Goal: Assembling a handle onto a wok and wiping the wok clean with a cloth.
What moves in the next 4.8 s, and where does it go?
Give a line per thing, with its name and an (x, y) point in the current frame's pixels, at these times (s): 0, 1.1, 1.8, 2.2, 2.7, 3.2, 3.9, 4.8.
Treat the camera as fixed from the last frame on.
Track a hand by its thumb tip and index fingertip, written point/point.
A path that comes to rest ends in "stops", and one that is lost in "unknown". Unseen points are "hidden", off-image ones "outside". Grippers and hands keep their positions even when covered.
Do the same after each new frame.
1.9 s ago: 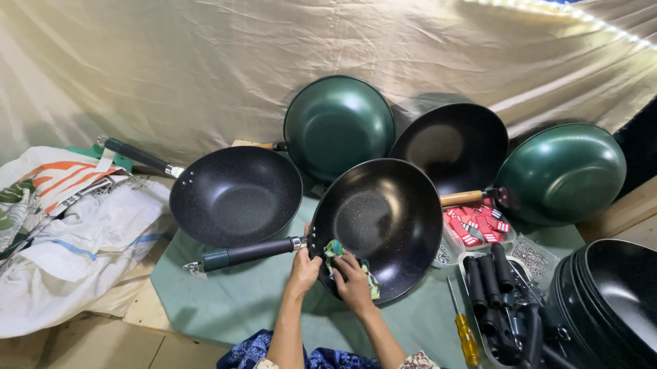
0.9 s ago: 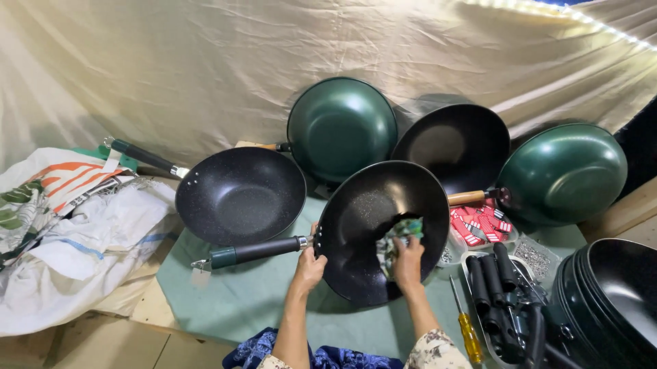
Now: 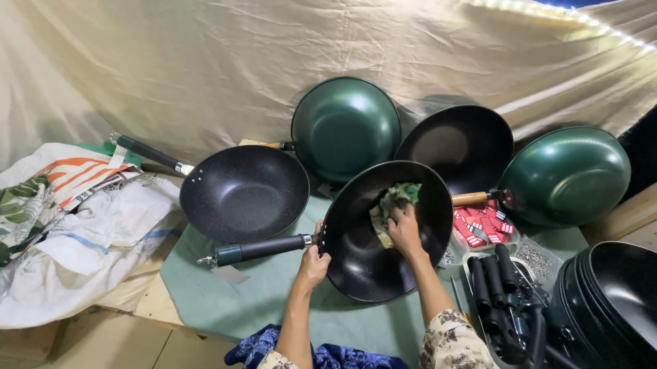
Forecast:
small green patterned cloth: (393, 208) (406, 232) (360, 190) (355, 176) (359, 168) (385, 245) (353, 217) (342, 252)
left hand: (331, 254)/(327, 258) (328, 255)/(324, 256) (329, 255)/(326, 258) (329, 258)/(323, 261) (329, 257)/(323, 262) (333, 254)/(328, 258) (338, 251)/(337, 247) (332, 253)/(327, 220)
right hand: (389, 222)/(392, 210) (405, 256)/(400, 241) (353, 201)/(362, 183) (352, 199)/(345, 185) (365, 193)/(350, 184) (394, 263)/(380, 255) (358, 221)/(352, 210) (345, 259)/(349, 242)

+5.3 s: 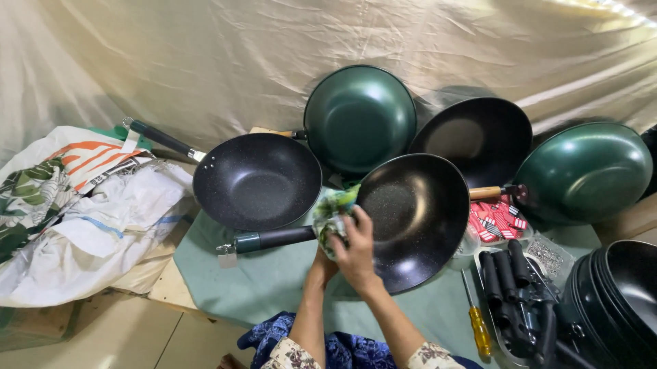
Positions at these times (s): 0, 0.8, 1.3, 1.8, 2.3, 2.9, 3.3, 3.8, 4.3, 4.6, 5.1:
black wok with dark green-tipped handle: (406, 223) (402, 222) (396, 227) (392, 220) (386, 221) (385, 231) (351, 219) (279, 182) (263, 170) stops
small green patterned cloth: (334, 215) (340, 231) (416, 256) (417, 268) (452, 281) (459, 289) stops
left hand: (334, 222)/(328, 209) (342, 246)/(333, 240) (342, 247)/(340, 222) (338, 251)/(335, 250) (335, 255)/(330, 255) (325, 266)/(323, 267) (284, 249)/(283, 235) (216, 207)/(197, 181) (203, 189)/(187, 170) (201, 192)/(191, 177) (199, 192)/(188, 179)
right hand: (328, 234)/(337, 216) (354, 244)/(336, 232) (415, 274)/(408, 259) (425, 285)/(412, 273) (455, 300)/(448, 284) (432, 274)/(455, 256) (403, 273)/(403, 269) (334, 220)/(333, 222) (311, 205)/(310, 208) (305, 203)/(304, 206) (301, 201)/(320, 194)

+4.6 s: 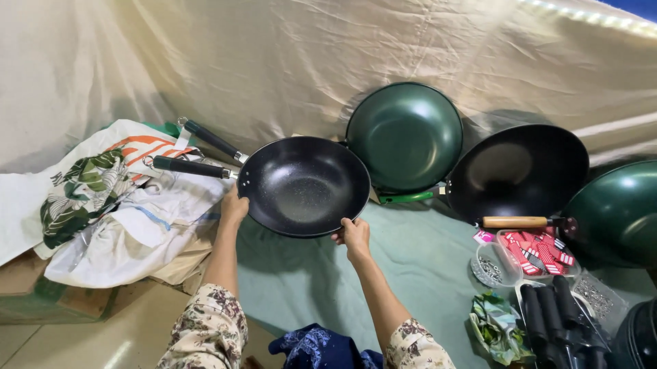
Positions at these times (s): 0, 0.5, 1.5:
left hand: (245, 199)/(235, 183) (242, 199)/(232, 184) (285, 225)/(257, 221)
right hand: (345, 221)/(343, 223) (342, 219)/(361, 213) (398, 269)/(420, 254)

